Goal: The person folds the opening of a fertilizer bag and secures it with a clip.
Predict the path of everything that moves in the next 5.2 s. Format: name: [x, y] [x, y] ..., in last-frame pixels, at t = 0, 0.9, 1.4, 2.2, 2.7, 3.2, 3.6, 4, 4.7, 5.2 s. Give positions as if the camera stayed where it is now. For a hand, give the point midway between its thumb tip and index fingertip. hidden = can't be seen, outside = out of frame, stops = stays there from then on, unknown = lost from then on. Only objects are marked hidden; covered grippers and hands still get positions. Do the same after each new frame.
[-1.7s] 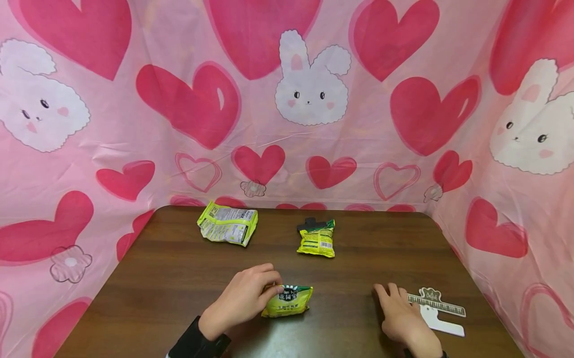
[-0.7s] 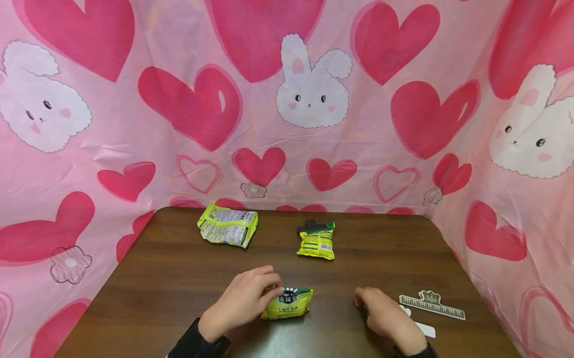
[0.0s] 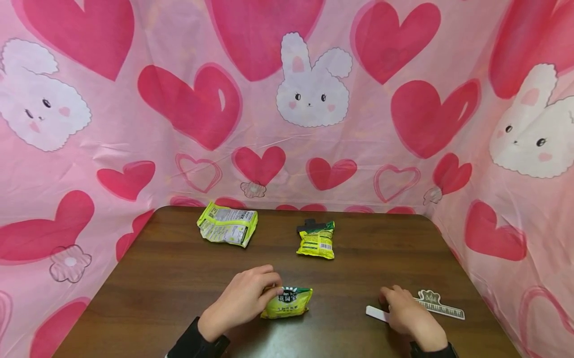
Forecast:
white piano-key clip: [386, 316] [346, 304] [345, 305] [338, 300] [330, 286] [325, 282] [325, 282] [320, 283] [310, 289] [310, 289]
right hand: [380, 314] [347, 303] [344, 300] [332, 301] [325, 292] [322, 287] [321, 285] [318, 287] [309, 296] [308, 296]

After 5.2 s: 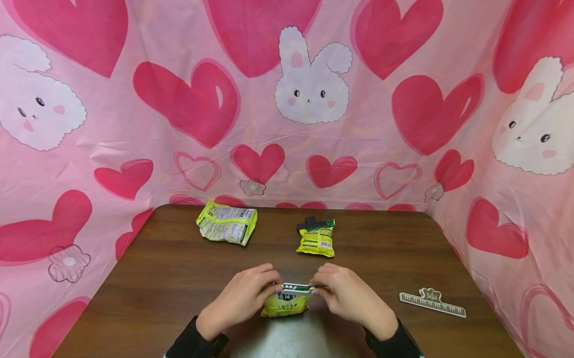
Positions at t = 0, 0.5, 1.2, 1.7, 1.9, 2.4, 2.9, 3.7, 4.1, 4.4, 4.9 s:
white piano-key clip: [309, 288] [309, 289] [304, 290] [303, 289] [303, 289] [301, 292] [299, 293] [298, 294] [299, 293] [297, 292] [296, 297]
right hand: [307, 295] [308, 296] [304, 297] [303, 296] [302, 296] [300, 297] [298, 298] [296, 298] [295, 297] [294, 299] [297, 308]

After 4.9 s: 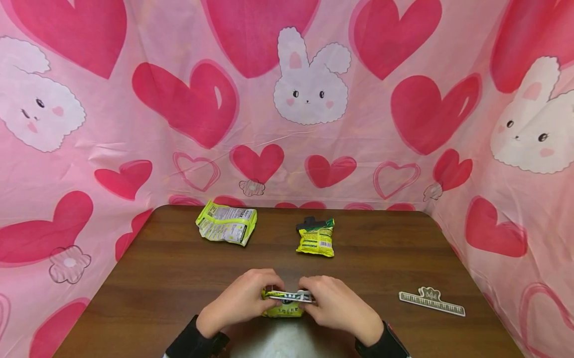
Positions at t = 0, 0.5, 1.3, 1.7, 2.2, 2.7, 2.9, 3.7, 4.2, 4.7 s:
white piano-key clip: [296, 296] [297, 304] [297, 316] [294, 322] [290, 325] [286, 332] [287, 339] [271, 332] [270, 318] [275, 304]
left hand: [279, 303] [279, 311] [277, 317] [273, 317] [272, 319] [268, 328] [267, 329] [266, 302] [271, 293] [269, 292]
right hand: [297, 307] [293, 317] [288, 328] [285, 331] [283, 328] [281, 332] [280, 332] [294, 326] [290, 328] [299, 323]

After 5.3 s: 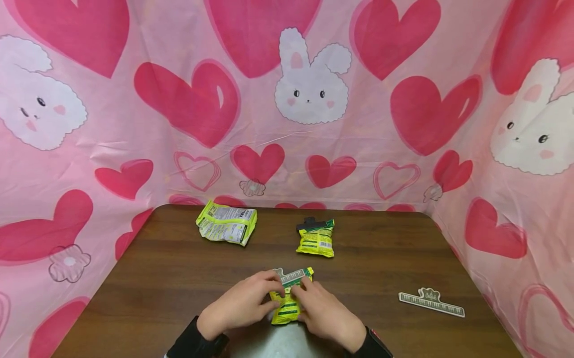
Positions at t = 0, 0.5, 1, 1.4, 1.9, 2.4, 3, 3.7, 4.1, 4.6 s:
small yellow-green fertilizer bag: [290, 299] [289, 293] [287, 288] [287, 286] [287, 286] [287, 286] [288, 273] [288, 271] [288, 264] [288, 261]
white piano-key clip: [283, 278] [273, 278] [269, 274] [268, 273] [268, 272] [268, 272] [272, 258] [276, 255] [276, 249] [276, 246]
small yellow-green bag with black clip: [315, 238] [315, 238] [315, 238] [315, 238] [316, 238] [316, 239] [328, 244] stops
left hand: [278, 307] [286, 328] [287, 322] [286, 322] [284, 327] [282, 327] [285, 311] [279, 316] [276, 326] [276, 328]
right hand: [291, 314] [298, 315] [295, 310] [302, 291] [314, 268] [317, 272] [326, 278] [285, 311] [283, 303] [281, 298]

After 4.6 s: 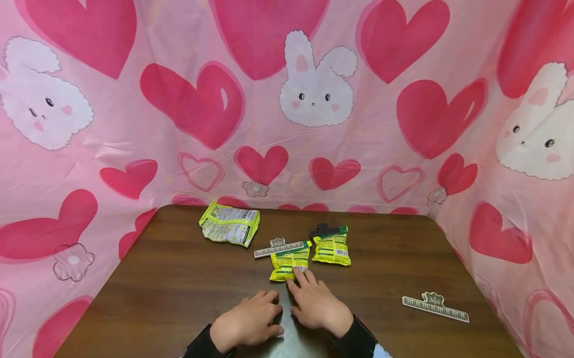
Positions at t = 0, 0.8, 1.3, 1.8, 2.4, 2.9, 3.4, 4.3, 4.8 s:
small yellow-green fertilizer bag: [291, 263] [290, 252] [291, 248] stops
white piano-key clip: [279, 248] [279, 238] [279, 236] stops
left hand: [278, 330] [278, 330] [278, 328] [279, 325] [279, 324] [272, 304] [242, 273] [212, 253] [209, 247]
right hand: [283, 300] [283, 287] [284, 282] [284, 278] [283, 279] [284, 285] unknown

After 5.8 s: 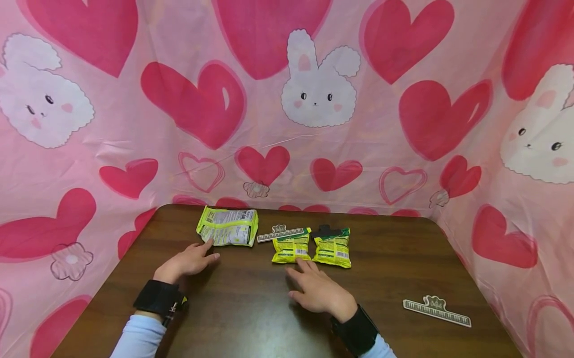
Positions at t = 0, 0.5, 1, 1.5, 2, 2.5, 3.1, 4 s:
larger lime-green and white bag: [228, 227] [224, 236] [223, 240] [223, 240] [223, 241] [223, 241] [226, 250] [230, 258]
left hand: [213, 249] [220, 269] [213, 270] [204, 261] [200, 263] [200, 260] [206, 275] [234, 290]

